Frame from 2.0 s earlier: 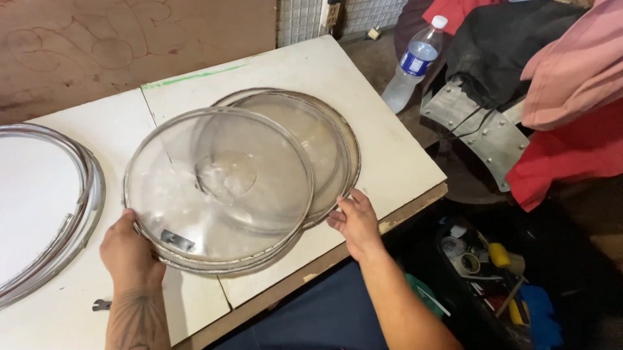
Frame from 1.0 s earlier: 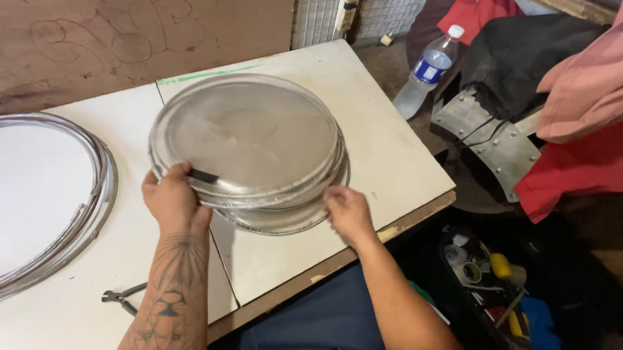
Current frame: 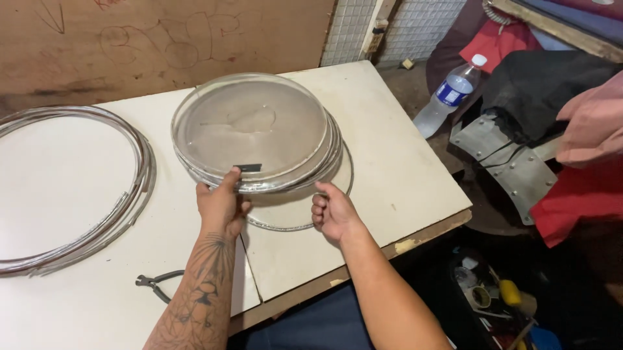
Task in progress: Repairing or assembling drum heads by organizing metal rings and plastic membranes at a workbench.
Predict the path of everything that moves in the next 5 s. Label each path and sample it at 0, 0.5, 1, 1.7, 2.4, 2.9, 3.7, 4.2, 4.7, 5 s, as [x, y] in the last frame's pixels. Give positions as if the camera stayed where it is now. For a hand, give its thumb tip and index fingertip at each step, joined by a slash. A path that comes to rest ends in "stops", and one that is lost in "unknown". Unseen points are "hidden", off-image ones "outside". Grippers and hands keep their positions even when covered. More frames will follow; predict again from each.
clear drum head with hole and black label: [249, 126] [222, 113] [207, 133] [239, 139] [303, 132] [305, 131] [296, 124] [295, 124] [311, 117] [320, 116]
clear drum head with slit: [287, 170] [295, 172] [361, 202] [498, 222] [311, 194] [187, 155] [193, 136] [187, 119] [186, 131] [183, 130]
stack of clear drum heads: [261, 139] [247, 127] [231, 153] [252, 158] [315, 144] stops
left hand: [237, 166]/[220, 177] [183, 145]/[170, 147] [170, 181]/[153, 177] [223, 199]/[200, 187] [226, 215]/[219, 206] [146, 219]/[135, 212] [203, 190]/[202, 192] [191, 152]/[194, 155] [191, 180]/[198, 181] [173, 173]/[180, 171]
right hand: [316, 184]/[318, 193] [357, 190]/[365, 190] [419, 219]/[438, 215] [608, 247]/[570, 237] [396, 195]/[393, 189] [341, 172]/[347, 175] [338, 163]/[336, 168] [332, 161]/[325, 169] [356, 132]/[355, 131] [378, 128]/[372, 127]

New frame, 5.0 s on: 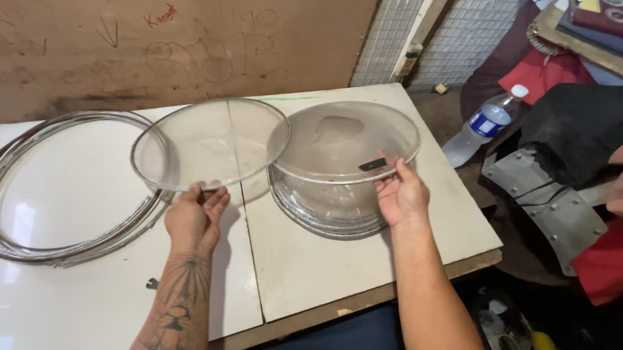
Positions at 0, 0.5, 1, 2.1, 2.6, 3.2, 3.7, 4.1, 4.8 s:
clear drum head with hole and black label: [344, 142] [466, 222] hidden [458, 250] [449, 258] [365, 176] [347, 156] [347, 156] hidden
clear drum head with slit: [210, 145] [215, 153] [215, 153] [215, 153] [215, 153] [215, 153] [215, 153] [215, 154] [276, 223]
stack of clear drum heads: [336, 177] [336, 177] [353, 176] [346, 142] [342, 138] [341, 146] [339, 151] stops
left hand: [196, 185]/[203, 184] [248, 236]/[243, 230] [327, 205]/[325, 211] [333, 169]/[319, 169] [326, 155]/[315, 158] [338, 170]/[314, 175] [317, 213]/[315, 215] [192, 212]/[197, 210] [165, 293]/[167, 286]
right hand: [403, 158]/[397, 157] [581, 277]/[557, 261] unknown

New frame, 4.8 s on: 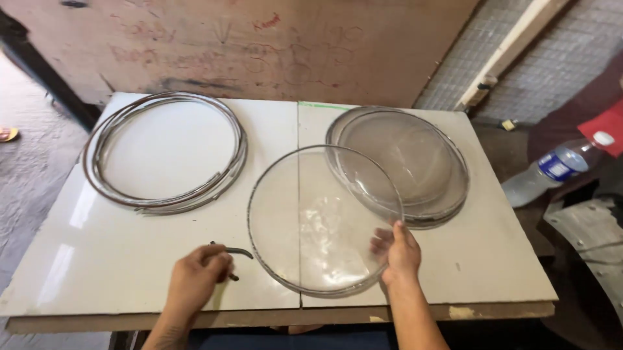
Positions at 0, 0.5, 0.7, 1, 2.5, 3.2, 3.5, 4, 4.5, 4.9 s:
clear drum head with slit: [326, 220] [374, 204] [392, 171] [389, 171] [382, 171] stops
black cutting pliers: [231, 253] [231, 253] [231, 253] [231, 253] [231, 253] [270, 293] [323, 262] [337, 245] stops
bundle of metal rings: [165, 153] [165, 153] [165, 153] [165, 153] [214, 202] stops
left hand: [228, 256]/[228, 251] [185, 272]/[184, 266] [184, 281]/[185, 273] [167, 267]/[167, 259] [168, 254]/[155, 237] [266, 310]/[267, 298] [309, 271]/[309, 263] [131, 231]/[137, 233] [148, 233]/[137, 230] [125, 216]/[115, 200]
right hand: [397, 221]/[389, 221] [446, 208]/[446, 203] [443, 210]/[446, 208] [422, 229]/[430, 221] [285, 212]/[302, 193] [293, 285]/[292, 273] [340, 252]/[339, 244] [295, 232]/[298, 218] [285, 207]/[300, 190] [280, 209]/[296, 190]

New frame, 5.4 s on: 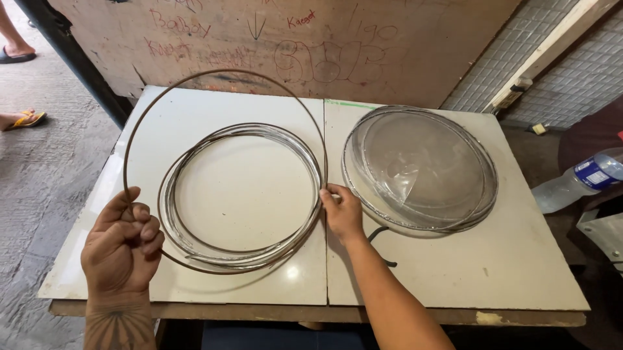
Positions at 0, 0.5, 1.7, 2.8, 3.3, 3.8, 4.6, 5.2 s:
rusty wire ring: [225, 171] [303, 164] [433, 183] [434, 183] [431, 181] [429, 179] [422, 177] [529, 209]
wire ring with partial silver rim: hidden hidden [234, 174] [217, 184] [219, 174] [213, 166] [122, 114] [291, 117]
left hand: [142, 227]/[139, 192] [178, 234]/[178, 211] [160, 228]/[148, 202] [164, 227]/[147, 212] [168, 232]/[154, 217] [167, 231]/[151, 218] [111, 214]/[80, 202] [272, 197]/[252, 183]
right hand: [323, 192]/[322, 189] [422, 188]/[407, 186] [525, 229]/[506, 220] [519, 227]/[503, 219] [511, 223]/[498, 212] [505, 223]/[494, 210] [490, 229]/[481, 211] outside

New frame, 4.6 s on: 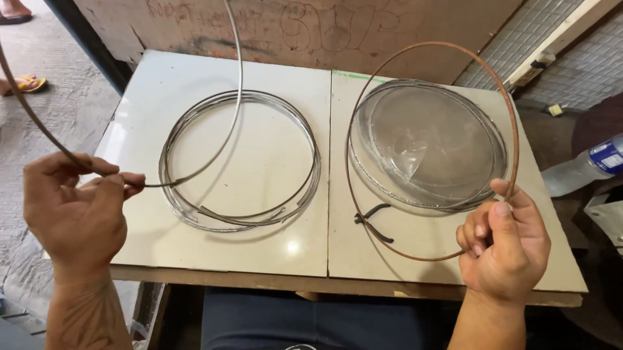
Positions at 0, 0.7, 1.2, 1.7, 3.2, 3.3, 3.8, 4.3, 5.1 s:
bundle of metal rings: [239, 160] [239, 160] [239, 160] [235, 161] [210, 202] stops
rusty wire ring: [432, 151] [543, 185] [586, 190] [483, 167] [473, 217] [478, 225] [473, 235] [466, 227] [466, 225]
wire ring with partial silver rim: [119, 68] [297, 82] [387, 153] stops
dark rusty wire ring: hidden hidden hidden hidden [424, 199] [415, 200] [435, 216] [449, 231] [450, 230]
open silver rim strip: hidden hidden hidden hidden [228, 168] [228, 168] [228, 168] [228, 168] [206, 112]
left hand: [112, 177]/[80, 163] [276, 166]/[255, 151] [312, 191]/[314, 181] [178, 188]/[157, 196] [328, 226]/[321, 205] [331, 230]/[326, 210] [335, 241]/[333, 223] [307, 250]/[310, 235] [190, 170]/[184, 169]
right hand: [499, 204]/[492, 187] outside outside [602, 292]/[616, 289] [598, 253]/[581, 221] [575, 256]/[586, 228] [562, 265]/[577, 252] [566, 254]/[554, 235] [568, 257]/[553, 230]

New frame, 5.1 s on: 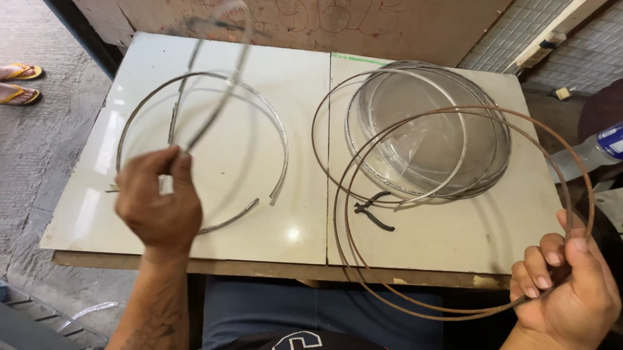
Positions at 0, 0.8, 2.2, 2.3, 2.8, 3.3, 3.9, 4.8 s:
rusty wire ring: [469, 209] [468, 207] [468, 204] [469, 204] [470, 204] [471, 206] [468, 206] [492, 115]
dark rusty wire ring: [453, 215] [451, 214] [451, 209] [451, 208] [451, 209] [451, 211] [450, 211] [473, 120]
open silver rim strip: [200, 92] [144, 68] [163, 81] [163, 81] [127, 111] [152, 115] [170, 93] [281, 54]
left hand: [184, 154]/[178, 152] [77, 136]/[72, 137] [146, 151]/[142, 147] [146, 151]/[142, 147] [140, 161]/[121, 151] [171, 165]/[162, 160] [208, 145]/[199, 145] [233, 165]/[228, 159]
right hand: [574, 242]/[559, 214] [571, 242]/[558, 212] [572, 240]/[558, 213] [572, 239]/[559, 212] [571, 242]/[560, 212] [571, 244]/[559, 214] [570, 245]/[554, 213] [602, 136]/[588, 115]

